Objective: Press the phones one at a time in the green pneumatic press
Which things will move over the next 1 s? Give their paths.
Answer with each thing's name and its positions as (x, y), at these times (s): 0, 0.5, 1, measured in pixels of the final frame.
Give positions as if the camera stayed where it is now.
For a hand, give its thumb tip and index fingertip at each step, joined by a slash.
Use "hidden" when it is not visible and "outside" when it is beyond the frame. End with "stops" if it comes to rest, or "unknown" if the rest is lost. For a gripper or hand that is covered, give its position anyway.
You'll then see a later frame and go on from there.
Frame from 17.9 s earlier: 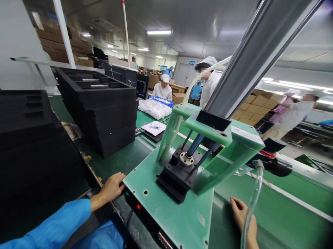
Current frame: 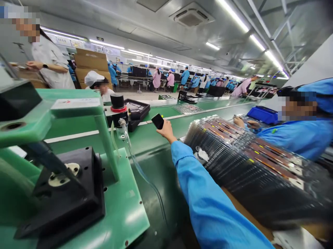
black smartphone: (159, 122) (163, 157) (160, 164)
right hand: (158, 131)/(161, 122) (168, 152)/(158, 156) (163, 159)/(156, 162)

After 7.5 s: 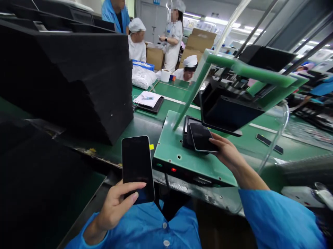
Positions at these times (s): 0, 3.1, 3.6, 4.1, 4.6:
black smartphone: (138, 169) outside outside hidden hidden
black smartphone: (270, 144) hidden hidden hidden (267, 160)
left hand: (137, 192)/(145, 185) outside outside (144, 150)/(144, 151) (145, 158)/(142, 158)

